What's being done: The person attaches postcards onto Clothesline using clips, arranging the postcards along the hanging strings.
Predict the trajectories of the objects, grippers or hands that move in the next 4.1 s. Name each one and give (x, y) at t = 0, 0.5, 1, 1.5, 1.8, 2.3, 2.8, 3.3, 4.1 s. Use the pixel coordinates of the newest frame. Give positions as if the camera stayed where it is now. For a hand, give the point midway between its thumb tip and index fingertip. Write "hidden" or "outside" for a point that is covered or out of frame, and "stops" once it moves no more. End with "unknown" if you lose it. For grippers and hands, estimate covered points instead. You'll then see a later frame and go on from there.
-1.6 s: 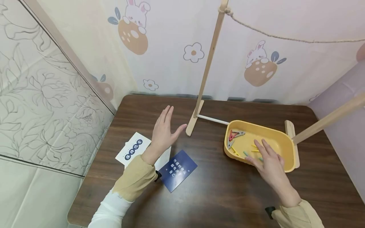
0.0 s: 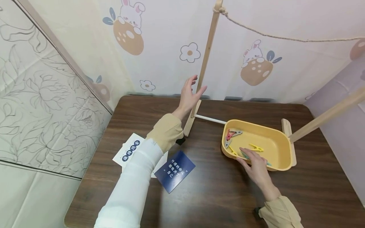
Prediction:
wooden clothesline rack: (198, 92) (198, 94) (196, 94) (194, 94) (192, 93) (183, 94) (175, 96) (168, 97) (162, 98)
yellow plastic basket: (257, 144) (257, 144) (258, 145) (256, 145) (254, 144) (249, 142) (241, 139) (234, 138) (228, 139)
left hand: (207, 80) (210, 72) (207, 73) (203, 74) (199, 75) (190, 76) (180, 78) (172, 81) (165, 82)
right hand: (245, 154) (244, 157) (244, 159) (242, 159) (240, 159) (236, 158) (229, 156) (223, 157) (217, 159)

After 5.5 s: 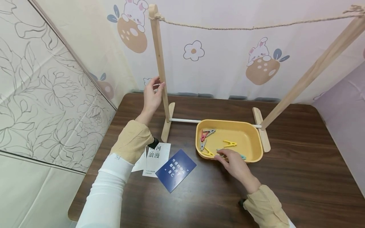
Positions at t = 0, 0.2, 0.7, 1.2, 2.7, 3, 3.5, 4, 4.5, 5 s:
left hand: (167, 79) (166, 82) (165, 95) (182, 118) (203, 149) (204, 150) (204, 151) (204, 151) (200, 150) (191, 154)
right hand: (222, 155) (225, 155) (231, 153) (235, 151) (230, 146) (231, 144) (232, 146) (231, 146) (233, 143) (237, 142)

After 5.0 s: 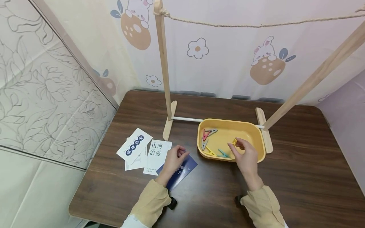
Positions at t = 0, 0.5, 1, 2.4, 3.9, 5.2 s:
dark blue postcard: (179, 170) (179, 170) (179, 169) (177, 169) (170, 168) (172, 138)
yellow clothespin: (235, 143) (236, 147) (239, 151) (237, 154) (241, 119) (222, 80)
left hand: (192, 153) (185, 157) (183, 162) (181, 159) (177, 158) (178, 132)
right hand: (239, 143) (245, 145) (249, 150) (248, 152) (251, 116) (233, 76)

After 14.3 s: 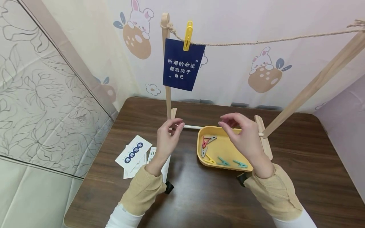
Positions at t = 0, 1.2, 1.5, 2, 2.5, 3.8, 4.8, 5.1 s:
left hand: (188, 122) (200, 152) (202, 153) (203, 153) (204, 154) (205, 154) (200, 153) (195, 153)
right hand: (227, 122) (228, 152) (227, 156) (225, 159) (224, 160) (224, 160) (227, 160) (229, 157)

